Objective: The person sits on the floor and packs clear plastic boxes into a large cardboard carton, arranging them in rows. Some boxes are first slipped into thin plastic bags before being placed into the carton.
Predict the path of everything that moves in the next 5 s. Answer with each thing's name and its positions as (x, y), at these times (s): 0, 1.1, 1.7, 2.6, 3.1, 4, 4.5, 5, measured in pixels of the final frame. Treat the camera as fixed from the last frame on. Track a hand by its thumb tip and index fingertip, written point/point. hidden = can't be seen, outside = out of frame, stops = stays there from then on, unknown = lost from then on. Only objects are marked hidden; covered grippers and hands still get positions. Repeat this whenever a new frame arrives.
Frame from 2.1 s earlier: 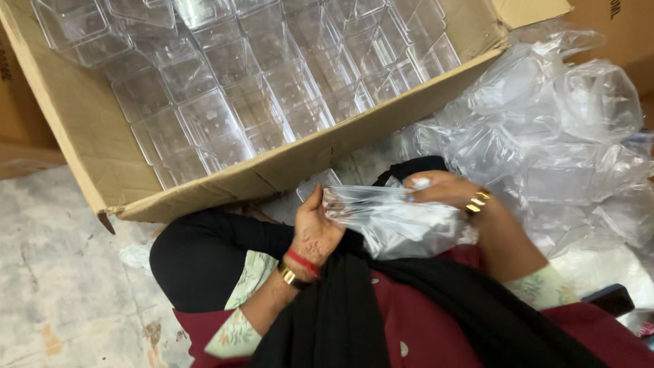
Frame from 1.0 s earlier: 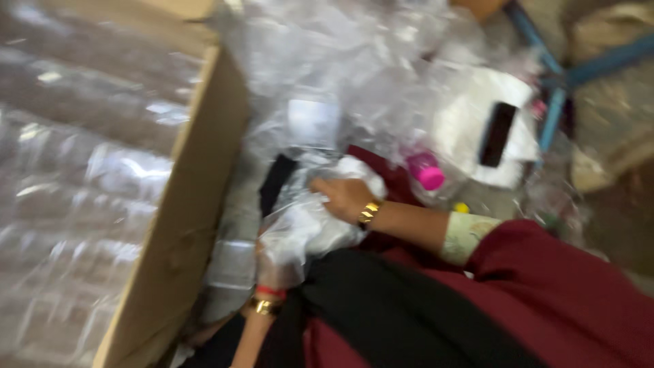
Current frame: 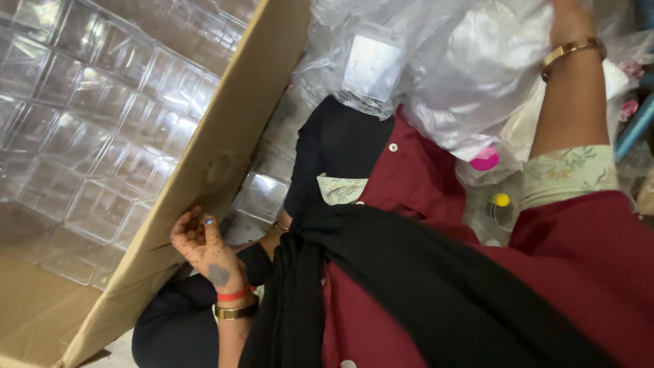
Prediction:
bundle of thin plastic bags: (490, 66) (321, 197) (336, 181) (327, 183) (329, 196) (465, 58) (434, 84) (403, 109)
clear plastic box: (261, 196) (261, 196) (259, 200) (271, 192) (285, 198) outside hidden hidden
thin clear plastic bag: hidden (294, 194) (282, 185) (282, 178) (286, 185) outside hidden hidden
left hand: (209, 220)/(188, 216) (264, 192)/(269, 195) (224, 202)/(221, 196) (259, 183)/(263, 172) (278, 193)/(288, 185) (118, 218)/(106, 219) (143, 204)/(150, 214) outside
right hand: (531, 8)/outside (292, 177)/(286, 175) (277, 156)/(280, 148) (280, 154)/(275, 149) (298, 166)/(290, 163) outside unknown

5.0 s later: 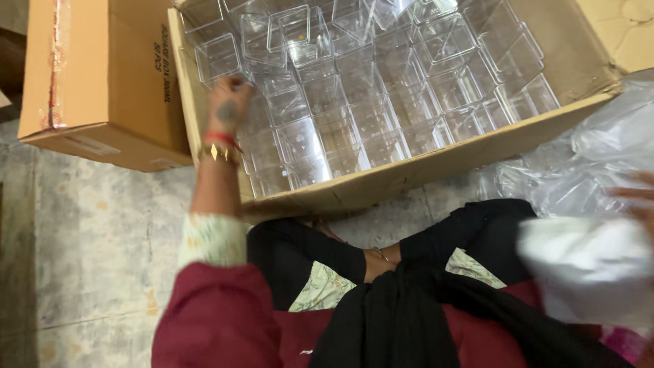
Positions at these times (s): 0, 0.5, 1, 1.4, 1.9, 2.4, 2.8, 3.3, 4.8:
bundle of thin plastic bags: (585, 264) (462, 234) (456, 229) (461, 231) (462, 232) (463, 237) (463, 236) (465, 240) (473, 243)
clear plastic box: hidden hidden (251, 121) (285, 125) (288, 126) (293, 134) (293, 140) (323, 152) (346, 164)
left hand: (256, 84)/(244, 79) (265, 106)/(244, 109) (278, 121)/(245, 113) (299, 137)/(290, 128) (304, 149)/(293, 129) (305, 154)/(300, 124) (309, 155)/(300, 124) (318, 128)/(325, 124) (333, 139)/(343, 123)
right hand: (569, 220)/(557, 190) (370, 246)/(354, 241) (370, 259)/(354, 253) (370, 260)/(354, 255) stops

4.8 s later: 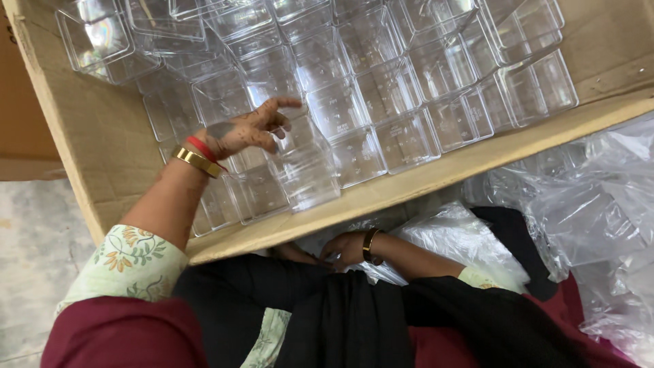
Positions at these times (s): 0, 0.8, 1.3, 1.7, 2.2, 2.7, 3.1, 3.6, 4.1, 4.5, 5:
bundle of thin plastic bags: (455, 243) (450, 241) (459, 246) (470, 252) (454, 238) (449, 235) (465, 220) (465, 226) (474, 233) stops
clear plastic box: (305, 169) (305, 168) (301, 159) (305, 163) (302, 165) (349, 287) (362, 230) (366, 241) stops
clear plastic box: hidden hidden hidden hidden hidden hidden hidden (242, 150) (287, 149) (356, 164) (365, 163)
left hand: (283, 143)/(298, 113) (276, 165)/(293, 126) (301, 165)/(310, 115) (318, 214)/(334, 141) (308, 185)/(320, 122) (324, 280)/(327, 230) (352, 226)/(343, 210) (259, 176)/(261, 137) (285, 146)/(284, 139) (346, 160)/(341, 158) (353, 162)/(317, 138)
right hand: (340, 271)/(322, 261) (342, 270)/(323, 260) (333, 271)/(320, 259) (329, 265)/(318, 246) (340, 266)/(327, 251) (397, 203)/(379, 197) (389, 211)/(381, 211) (388, 213)/(380, 208) (384, 213)/(378, 202) (390, 219)/(384, 207) (388, 220)/(382, 208)

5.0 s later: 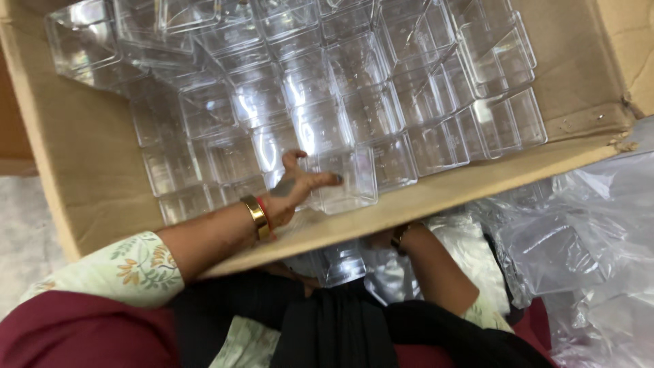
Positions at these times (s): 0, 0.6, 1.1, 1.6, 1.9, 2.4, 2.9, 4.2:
bundle of thin plastic bags: (450, 256) (438, 260) (433, 358) (414, 358) (400, 364) (434, 299) (437, 298) (593, 288)
clear plastic box: (345, 181) (322, 293) (324, 331) (324, 331) (324, 331) (328, 296) (340, 308) hidden
thin clear plastic bag: hidden hidden (413, 330) (395, 342) (383, 334) (360, 270) (352, 288) outside
left hand: (333, 179)/(302, 153) (306, 293)/(295, 250) (367, 347)/(343, 293) (373, 314)/(370, 303) (356, 281)/(362, 283) (303, 259)/(296, 254) (313, 251)/(318, 243) (339, 268)/(317, 229)
right hand: (368, 238)/(363, 225) (388, 211)/(388, 202) (437, 306)/(422, 286) (408, 305)/(407, 294) (434, 309)/(422, 317) (381, 235)/(390, 227) (390, 262)/(379, 250) outside

